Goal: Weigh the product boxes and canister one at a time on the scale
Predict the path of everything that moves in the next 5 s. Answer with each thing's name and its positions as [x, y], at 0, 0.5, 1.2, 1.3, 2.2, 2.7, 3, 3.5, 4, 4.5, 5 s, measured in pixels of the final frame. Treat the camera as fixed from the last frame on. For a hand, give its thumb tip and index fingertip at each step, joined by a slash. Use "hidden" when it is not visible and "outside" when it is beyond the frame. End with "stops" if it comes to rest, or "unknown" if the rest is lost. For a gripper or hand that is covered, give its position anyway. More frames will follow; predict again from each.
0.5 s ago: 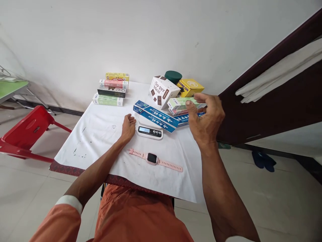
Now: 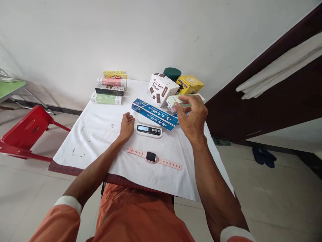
blue toothpaste box: [154, 114] [149, 110] [189, 114] [187, 114] [191, 111] stops
light green toothpaste box: [106, 99] [106, 99] [106, 99] [106, 99] [106, 101] [107, 105] [104, 106] [109, 100] [150, 108] [148, 112] [151, 114]
right hand: [176, 103]/[175, 98] [146, 115]/[149, 108] [195, 117]/[188, 108] [194, 116]/[185, 108] [111, 104]/[117, 94] [113, 113]/[115, 105] [109, 114]/[108, 107] [121, 110]/[119, 99] [155, 117]/[156, 107] [153, 119]/[155, 109] [180, 114]/[180, 115]

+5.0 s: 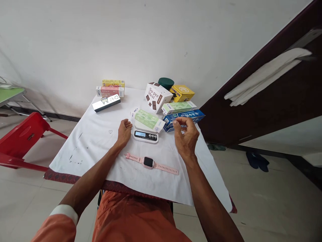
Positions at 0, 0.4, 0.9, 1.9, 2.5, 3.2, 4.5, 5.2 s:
light green toothpaste box: [147, 120] [147, 120] [146, 117] [176, 96] [179, 102] stops
black and silver R&O box: [106, 103] [106, 103] [106, 103] [106, 103] [106, 103] [107, 104] [149, 120] [149, 120]
left hand: [130, 128]/[129, 120] [126, 132]/[126, 123] [128, 115]/[126, 108] [125, 123]/[125, 118] stops
right hand: [175, 120]/[175, 122] [176, 115]/[174, 117] [146, 118]/[149, 113] [177, 104]/[174, 94] [142, 102]/[135, 96] [117, 108]/[113, 103] [162, 110]/[162, 104] [168, 107]/[167, 106]

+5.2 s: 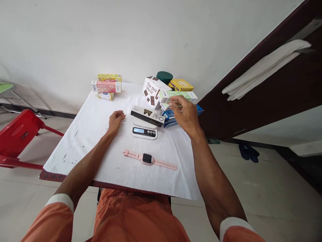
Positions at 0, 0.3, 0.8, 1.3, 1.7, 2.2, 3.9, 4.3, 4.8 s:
black and silver R&O box: [148, 116] [147, 117] [144, 116] [146, 111] [180, 102] [177, 109] [183, 108] stops
pink toothpaste box: [106, 87] [106, 87] [106, 87] [106, 87] [106, 87] [106, 87] [107, 95] [105, 108] [107, 108]
small yellow and white soap box: [105, 96] [105, 96] [105, 96] [105, 96] [105, 96] [105, 96] [106, 103] [105, 117] [105, 115]
yellow puff snack box: [110, 78] [110, 78] [110, 78] [110, 78] [110, 78] [110, 78] [103, 84] [99, 96] [99, 99]
left hand: [122, 120]/[123, 113] [122, 119]/[122, 113] [122, 119]/[123, 112] [123, 118]/[122, 112] [123, 118]/[122, 112] [122, 119]/[123, 113] [98, 89]/[96, 94] [94, 106]/[91, 109] [83, 109]/[73, 108]
right hand: [167, 102]/[166, 101] [149, 115]/[150, 112] [142, 119]/[146, 115] [149, 116]/[148, 113] [185, 108]/[179, 102] [179, 114]/[174, 100] [107, 83]/[108, 90] [104, 98]/[107, 100] [119, 110]/[122, 108]

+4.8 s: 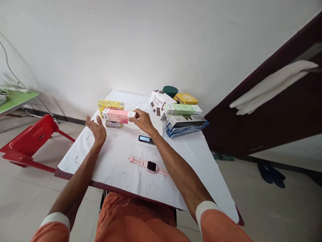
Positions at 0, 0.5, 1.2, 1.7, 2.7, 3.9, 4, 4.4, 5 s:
pink toothpaste box: [118, 116] [153, 123] [158, 128] [157, 127] [160, 127] [179, 94] [177, 94] [172, 93] [171, 92]
left hand: [98, 115]/[89, 115] [110, 118]/[99, 111] [113, 118]/[107, 111] [115, 119]/[110, 113] [142, 127]/[147, 116] [168, 93]/[176, 87] unknown
right hand: [129, 118]/[132, 117] [166, 126]/[168, 132] [171, 130]/[170, 135] [174, 128]/[166, 132] [191, 138]/[180, 140] [199, 139]/[186, 141] [199, 139]/[185, 141] [198, 139]/[185, 142] [190, 140]/[181, 142]

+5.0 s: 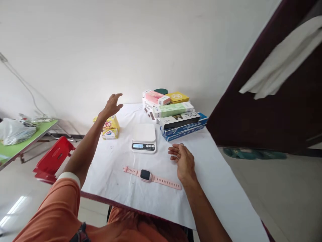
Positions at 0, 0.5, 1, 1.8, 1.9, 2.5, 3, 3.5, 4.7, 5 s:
small yellow and white soap box: [110, 133] [111, 132] [122, 130] [142, 129] [141, 129] [141, 129] [143, 128] [156, 103] [174, 102] [174, 102]
yellow puff snack box: [108, 123] [108, 123] [108, 123] [108, 123] [108, 123] [108, 123] [108, 123] [108, 123] [108, 123] [120, 113]
left hand: [122, 105]/[123, 95] [121, 136]/[104, 126] [128, 135]/[116, 123] [144, 127]/[132, 118] [130, 123]/[125, 119] [117, 129]/[113, 125] [137, 133]/[144, 124] [153, 110]/[154, 101] [107, 126]/[104, 121] [119, 118]/[114, 113]
right hand: [179, 142]/[173, 145] [163, 141]/[163, 147] [161, 139]/[160, 146] stops

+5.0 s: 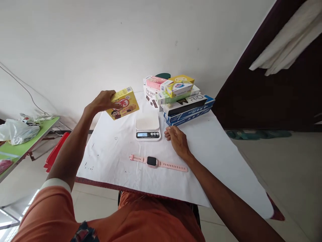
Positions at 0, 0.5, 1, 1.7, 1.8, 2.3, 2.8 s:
yellow puff snack box: [122, 104] [146, 112] [145, 114] [145, 114] [145, 114] [146, 114] [158, 118]
left hand: [121, 109]/[115, 104] [144, 116]/[140, 111] [130, 106]/[125, 99] [114, 125]/[112, 124] [114, 125]/[112, 124] [137, 120]/[126, 106] [151, 123]/[143, 115]
right hand: [169, 126]/[166, 132] [170, 125]/[166, 133] [170, 125]/[167, 132] [169, 126]/[167, 133] [170, 127]/[167, 134] [171, 128]/[168, 134] [208, 119]/[195, 122]

